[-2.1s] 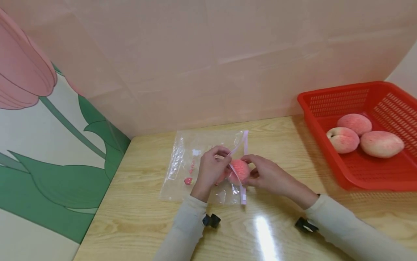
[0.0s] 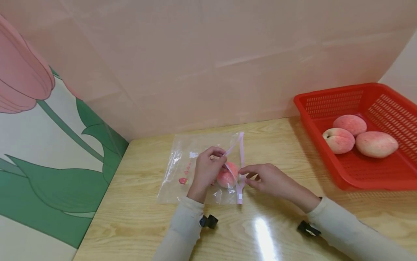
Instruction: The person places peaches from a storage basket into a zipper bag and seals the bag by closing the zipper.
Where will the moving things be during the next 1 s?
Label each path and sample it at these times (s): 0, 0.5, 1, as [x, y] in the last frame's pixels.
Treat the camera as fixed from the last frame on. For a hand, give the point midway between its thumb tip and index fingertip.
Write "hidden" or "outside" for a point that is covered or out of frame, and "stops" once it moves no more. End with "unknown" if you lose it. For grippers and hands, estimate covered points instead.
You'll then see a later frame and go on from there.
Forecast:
right hand: [249, 178] [246, 177] [256, 171]

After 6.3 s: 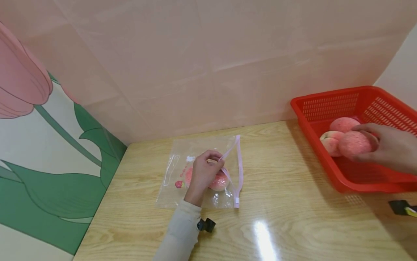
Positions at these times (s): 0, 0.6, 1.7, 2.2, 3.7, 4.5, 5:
large oblong peach: [356, 145] [351, 144] [342, 141] [341, 139] [289, 149] [265, 156] [251, 163]
right hand: [360, 145] [355, 145] [343, 141] [340, 138] [290, 152] [268, 159] [254, 164]

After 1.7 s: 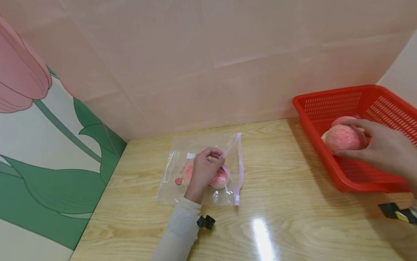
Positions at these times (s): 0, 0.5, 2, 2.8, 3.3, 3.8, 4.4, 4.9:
large oblong peach: [344, 140] [343, 138] [290, 148] [266, 155] [252, 162] [243, 167] [241, 169] [239, 170]
right hand: [345, 140] [342, 138] [292, 150] [269, 157] [255, 163] [247, 168] stops

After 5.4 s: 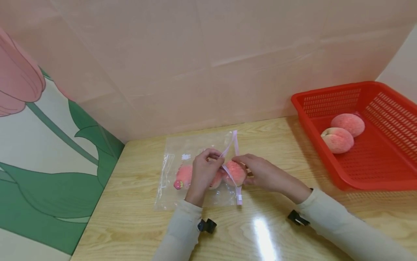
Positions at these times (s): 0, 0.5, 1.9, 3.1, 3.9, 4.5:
pink peach: [186, 176] [186, 176] [180, 177] [176, 178] stops
pink peach: [212, 178] [210, 179] hidden [195, 178] stops
large oblong peach: [235, 173] [233, 174] [227, 177] [222, 179] stops
right hand: [247, 171] [247, 171] [248, 176] [257, 156] [313, 132] unknown

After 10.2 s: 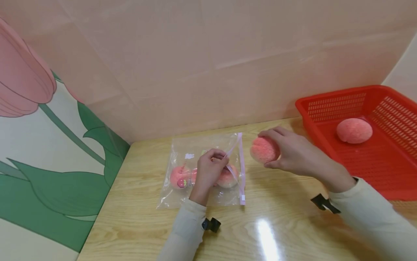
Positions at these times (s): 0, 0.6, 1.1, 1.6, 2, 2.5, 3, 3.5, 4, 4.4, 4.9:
creased pink and cream peach: [265, 149] [254, 150] [247, 154] [243, 159] [242, 165] [239, 163] [237, 166] [237, 166] [234, 166] [233, 166] [229, 166]
right hand: [270, 151] [262, 150] [253, 156] [250, 160] [250, 167] [246, 165] [243, 167] [247, 165] [242, 165] [248, 167] [243, 169]

